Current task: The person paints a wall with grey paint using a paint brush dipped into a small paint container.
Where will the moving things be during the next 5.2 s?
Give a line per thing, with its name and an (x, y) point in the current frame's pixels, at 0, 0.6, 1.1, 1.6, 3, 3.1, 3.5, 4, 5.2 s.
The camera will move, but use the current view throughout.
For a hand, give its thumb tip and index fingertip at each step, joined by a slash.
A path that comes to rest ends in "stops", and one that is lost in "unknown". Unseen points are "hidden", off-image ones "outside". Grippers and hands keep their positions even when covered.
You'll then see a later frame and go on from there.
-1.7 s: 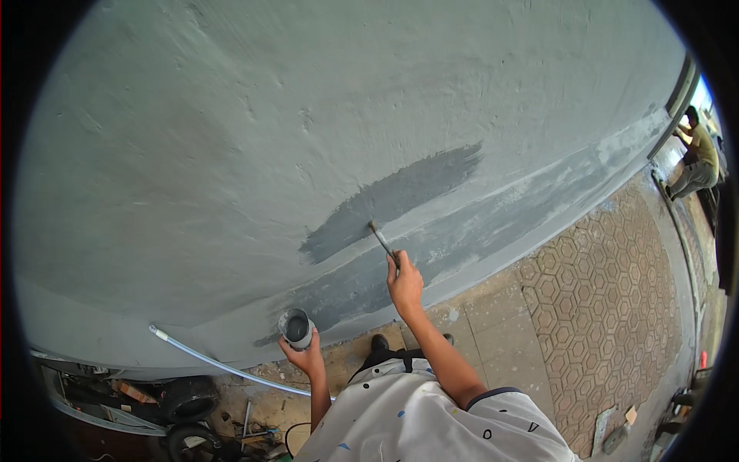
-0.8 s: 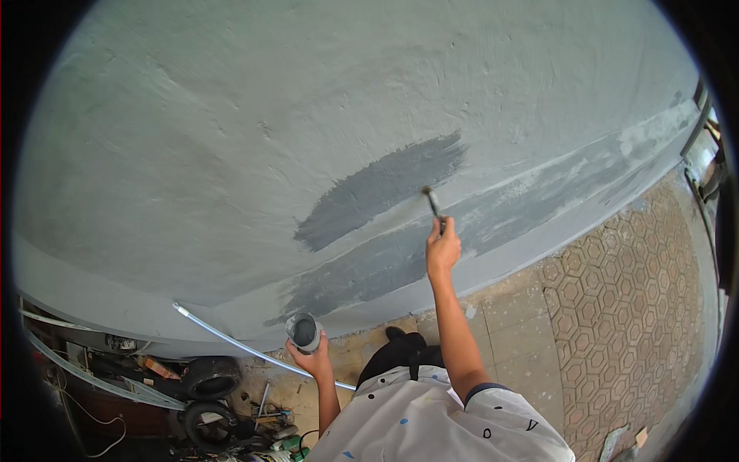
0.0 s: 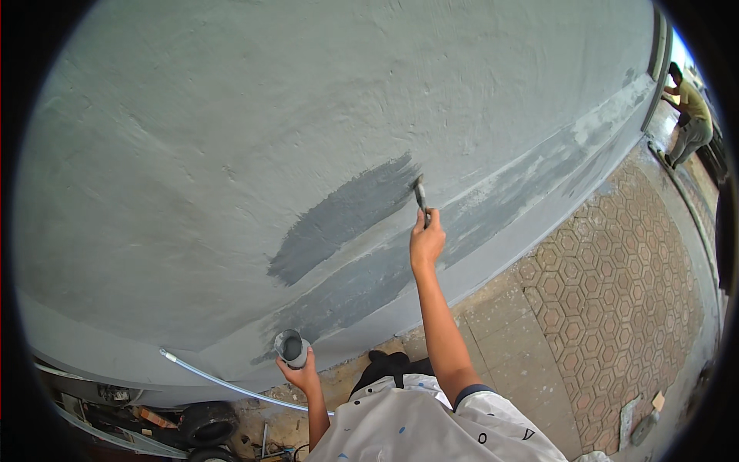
paint brush: (421, 198) (444, 207) (390, 253) (395, 223) (403, 188) (405, 188) (421, 202) (420, 238) outside
small grey paint container: (292, 349) (297, 347) (302, 351) (294, 348) (304, 337) (304, 336) (306, 338) (317, 330) (430, 343)
left hand: (308, 348)/(286, 349) (314, 345)/(291, 345) (319, 349)/(295, 349) (310, 346)/(287, 347) (320, 336)/(298, 337) (322, 337)/(297, 336) (323, 338)/(301, 339) (332, 331)/(309, 329) (428, 359)/(433, 332)
right hand: (420, 216)/(423, 216) (438, 223)/(442, 212) (398, 261)/(399, 254) (407, 231)/(408, 223) (411, 212)/(412, 198) (417, 208)/(417, 194) (428, 214)/(428, 205) (424, 243)/(427, 236) outside

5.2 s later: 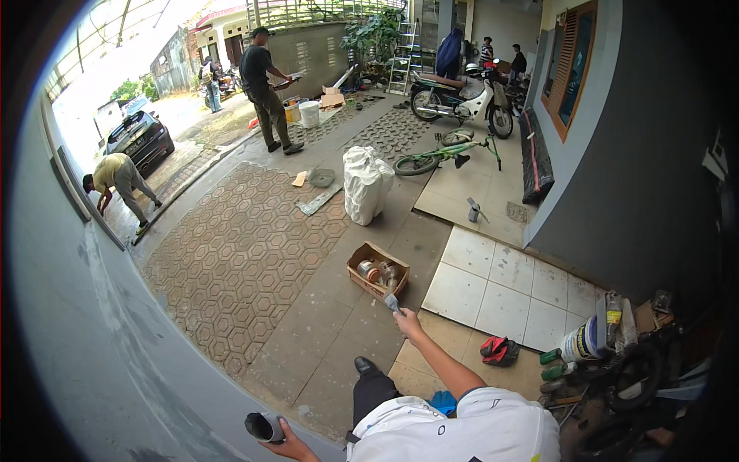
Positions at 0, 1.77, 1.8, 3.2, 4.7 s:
paint brush: (394, 306) (380, 284) (380, 284) (385, 250) (269, 360)
small grey paint container: (264, 427) (315, 331) (315, 330) (324, 305) (265, 437)
left hand: (277, 423)/(257, 429) (331, 335)/(306, 330) (332, 335)/(307, 330) (342, 307)/(314, 307) (273, 428)/(262, 446)
right hand: (390, 312)/(392, 310) (407, 280)/(403, 282) (407, 280)/(402, 283) (407, 244)/(404, 249) (284, 341)/(285, 344)

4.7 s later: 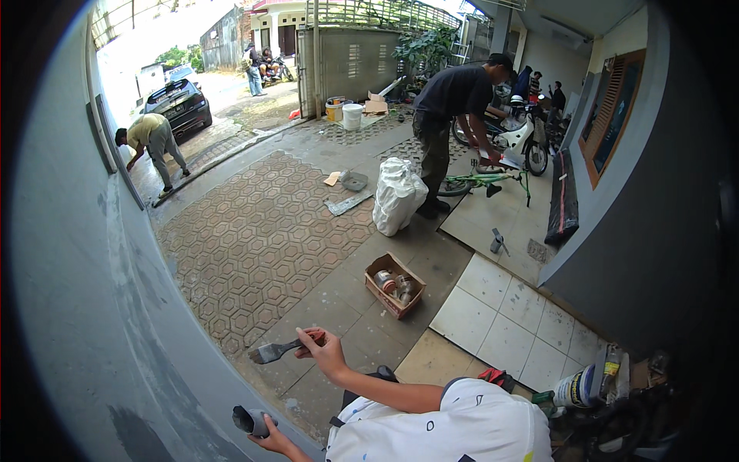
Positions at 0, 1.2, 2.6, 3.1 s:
paint brush: (281, 349) (316, 317) (302, 338) (245, 381)
small grey paint container: (252, 422) (270, 375) (267, 391) (251, 428)
left hand: (262, 415)/(246, 430) (287, 374)/(261, 387) (279, 390)/(255, 401) (264, 425)/(242, 435)
right hand: (301, 333)/(300, 336) (339, 304)/(337, 307) (322, 322)/(322, 326) (254, 360)/(256, 359)

